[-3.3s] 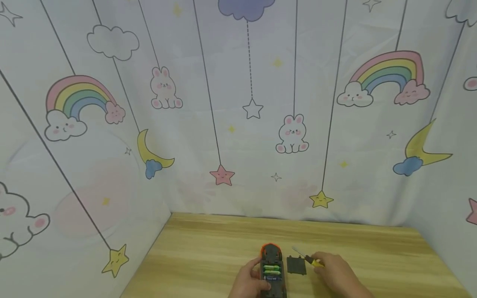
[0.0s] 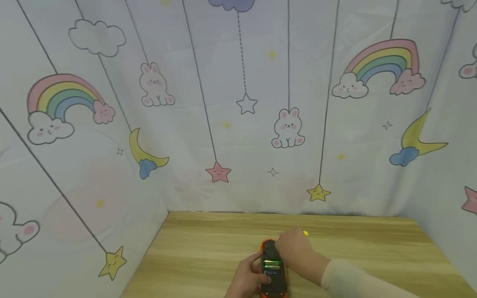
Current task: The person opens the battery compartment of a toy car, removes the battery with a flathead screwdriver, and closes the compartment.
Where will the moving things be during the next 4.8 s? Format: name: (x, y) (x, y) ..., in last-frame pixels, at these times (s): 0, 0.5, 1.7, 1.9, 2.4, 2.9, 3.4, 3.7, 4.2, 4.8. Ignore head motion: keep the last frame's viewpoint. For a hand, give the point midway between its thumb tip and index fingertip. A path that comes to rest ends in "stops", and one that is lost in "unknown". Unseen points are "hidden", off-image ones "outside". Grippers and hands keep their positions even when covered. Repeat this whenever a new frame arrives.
yellow-handled flathead screwdriver: (294, 245) (295, 256) (298, 257) (297, 256) (299, 260) (296, 262) (294, 251) (295, 261) (302, 264) (303, 270)
right hand: (284, 251) (298, 253) (300, 259) (300, 257) (302, 260) (298, 261) (286, 255) (298, 256) (300, 262) (299, 270)

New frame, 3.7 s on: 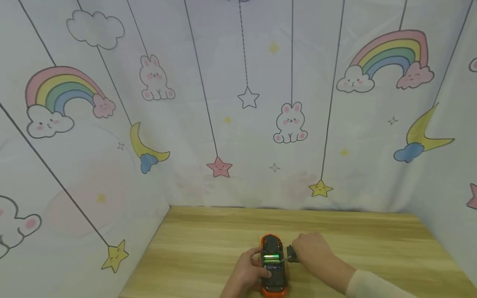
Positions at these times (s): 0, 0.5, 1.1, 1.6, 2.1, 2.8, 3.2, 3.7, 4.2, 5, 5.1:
yellow-handled flathead screwdriver: (295, 257) (302, 260) (303, 266) (305, 260) (305, 262) (306, 260) (304, 263) (297, 261) (297, 252) (294, 259) (296, 260)
right hand: (299, 252) (300, 258) (299, 265) (301, 260) (301, 262) (303, 260) (300, 264) (300, 260) (287, 257) (294, 257) (297, 257)

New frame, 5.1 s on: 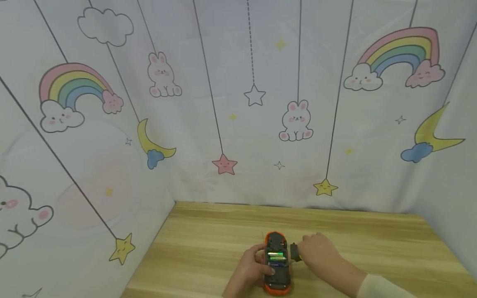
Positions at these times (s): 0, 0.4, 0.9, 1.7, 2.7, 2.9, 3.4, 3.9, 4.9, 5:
yellow-handled flathead screwdriver: (300, 257) (308, 264) (307, 271) (306, 268) (291, 263) (289, 262) (299, 256) (305, 256) (324, 256) (325, 256)
right hand: (301, 255) (303, 262) (303, 270) (303, 267) (294, 262) (293, 262) (304, 263) (307, 262) (317, 257) (318, 258)

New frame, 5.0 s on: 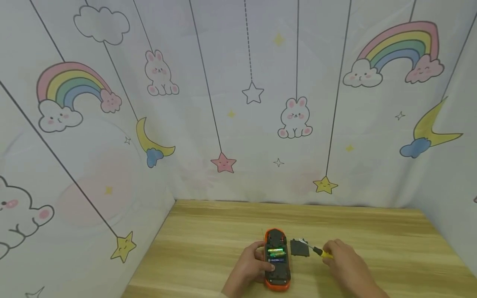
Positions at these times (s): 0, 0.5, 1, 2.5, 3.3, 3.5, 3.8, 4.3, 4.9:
yellow-handled flathead screwdriver: (323, 253) (332, 250) (337, 256) (343, 265) stops
right hand: (317, 254) (325, 251) (330, 257) (335, 267) (325, 255) (320, 254) (308, 256) (293, 259) (282, 259)

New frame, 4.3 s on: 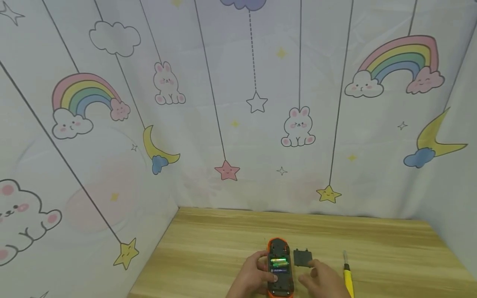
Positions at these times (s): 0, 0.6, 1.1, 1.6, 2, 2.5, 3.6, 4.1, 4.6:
left hand: (268, 263) (268, 263) (268, 263) (268, 263) (275, 264) (281, 269) (276, 264) stops
right hand: (297, 269) (285, 268) (284, 270) (285, 269) (286, 268) (285, 268) (290, 259) stops

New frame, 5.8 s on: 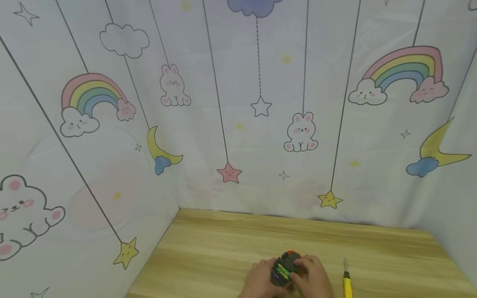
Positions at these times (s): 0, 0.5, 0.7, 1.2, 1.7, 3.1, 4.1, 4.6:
green AA battery: (284, 270) (284, 270) (284, 270) (283, 269) (284, 268) (299, 265) (312, 260) (320, 262)
right hand: (287, 266) (286, 265) (286, 264) (282, 262) (279, 262) (293, 262) (304, 259) (310, 260)

